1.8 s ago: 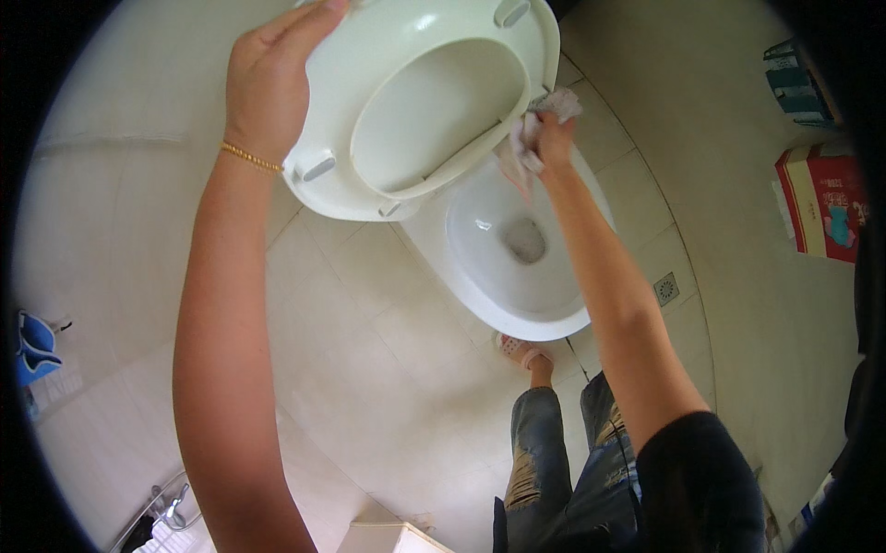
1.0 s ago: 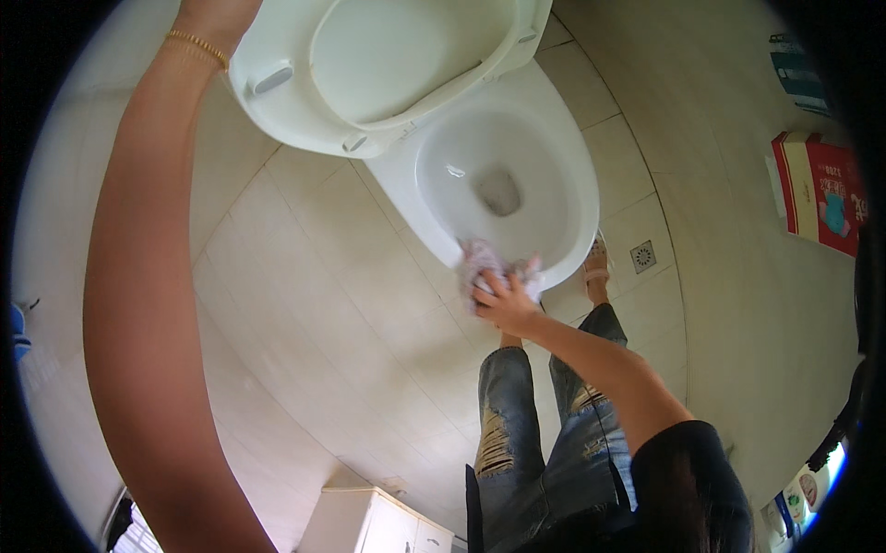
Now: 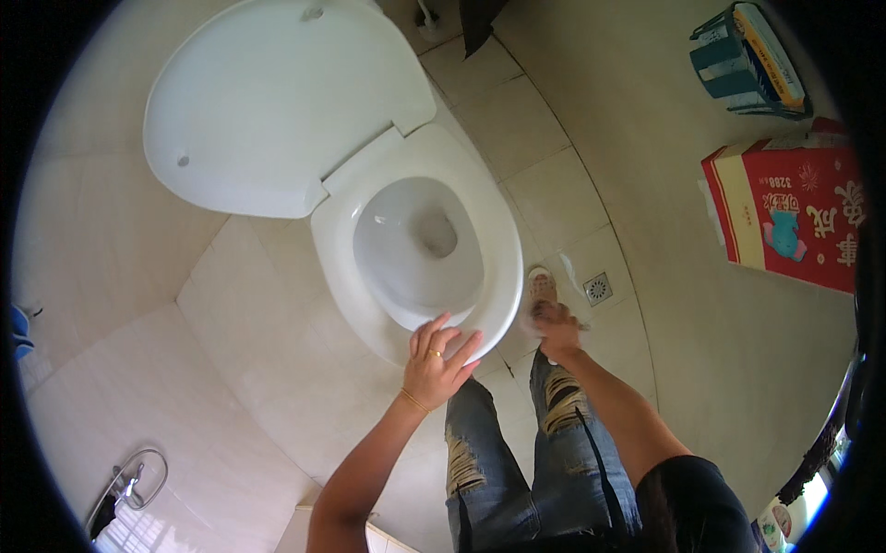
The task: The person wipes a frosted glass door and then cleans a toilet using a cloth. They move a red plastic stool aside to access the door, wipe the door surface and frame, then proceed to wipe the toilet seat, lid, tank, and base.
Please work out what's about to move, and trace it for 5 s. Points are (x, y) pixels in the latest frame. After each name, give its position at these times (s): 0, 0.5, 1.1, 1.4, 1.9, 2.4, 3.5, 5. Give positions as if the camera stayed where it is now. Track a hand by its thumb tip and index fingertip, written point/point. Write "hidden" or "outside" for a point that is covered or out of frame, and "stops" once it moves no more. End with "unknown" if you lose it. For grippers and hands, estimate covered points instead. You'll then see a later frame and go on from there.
pale pink cloth: (550, 321) (535, 179) (517, 253) (428, 85) (445, 186) (451, 167) (427, 193) (392, 117)
white toilet seat: (417, 249) (428, 226) stops
left hand: (471, 361)/(478, 335) (471, 336)/(479, 316) (471, 331)/(478, 317) (471, 335)/(474, 323) (469, 345)/(465, 330) (456, 369)/(447, 357) (467, 365)/(461, 352) (475, 376)/(468, 354)
right hand: (544, 334)/(535, 316) (536, 195)/(535, 164) (509, 217)/(513, 206) (429, 72)/(436, 49) (437, 191)/(426, 180) (451, 172)/(442, 157) (427, 189)/(426, 178) (375, 152)/(369, 138)

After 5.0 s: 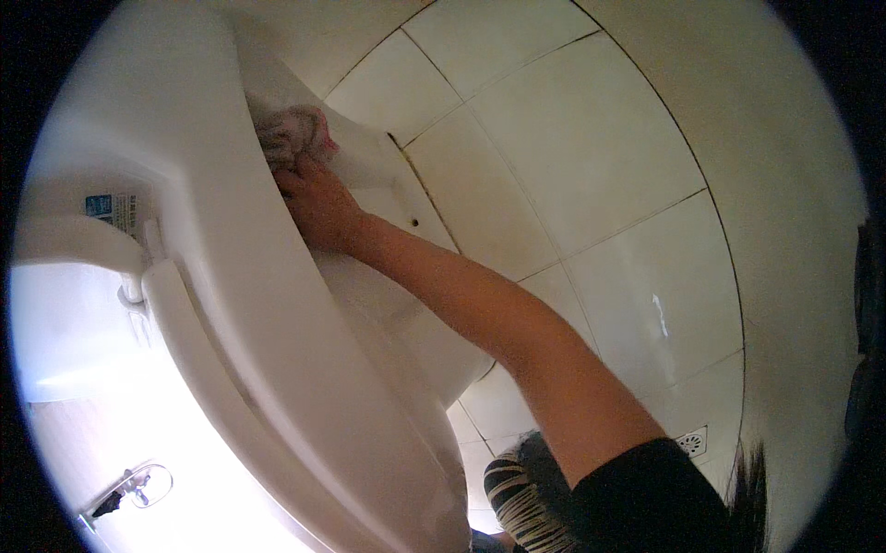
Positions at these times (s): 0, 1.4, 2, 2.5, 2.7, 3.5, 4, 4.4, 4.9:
pale pink cloth: (295, 141) (391, 217) (402, 180) (377, 227) (367, 248) (329, 336) (436, 291) (491, 355) (469, 432)
left hand: outside outside outside outside outside/(441, 547) (444, 511)/(425, 501) (466, 520)/(452, 512) (459, 493)/(453, 483) (426, 428)/(436, 409)
right hand: (261, 219)/(253, 193) (374, 242)/(367, 222) (418, 220)/(420, 192) (483, 348)/(493, 330) (520, 353)/(520, 338) (326, 346)/(318, 324) (439, 294)/(433, 278) (528, 369)/(505, 363) (471, 430)/(476, 417)

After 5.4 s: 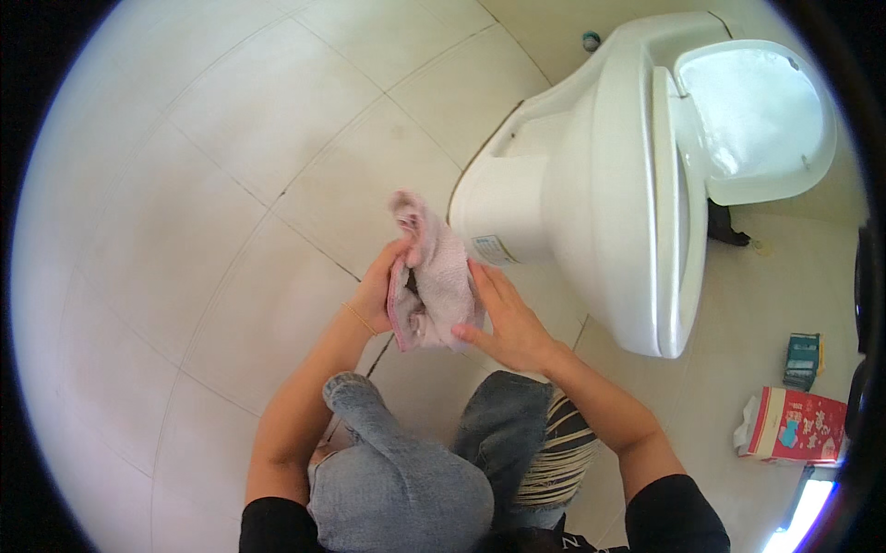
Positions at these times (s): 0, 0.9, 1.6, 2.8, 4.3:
pale pink cloth: (433, 276) (577, 68) (568, 120) (670, 243) (566, 129)
left hand: (408, 237)/(442, 241) (576, 73)/(565, 65) (634, 95)/(612, 69) (701, 162)/(681, 165) (590, 151)/(583, 108)
right hand: (463, 326)/(481, 264) (686, 343)/(703, 303) (740, 362)/(751, 328) (726, 290)/(735, 260) (655, 366)/(685, 293)

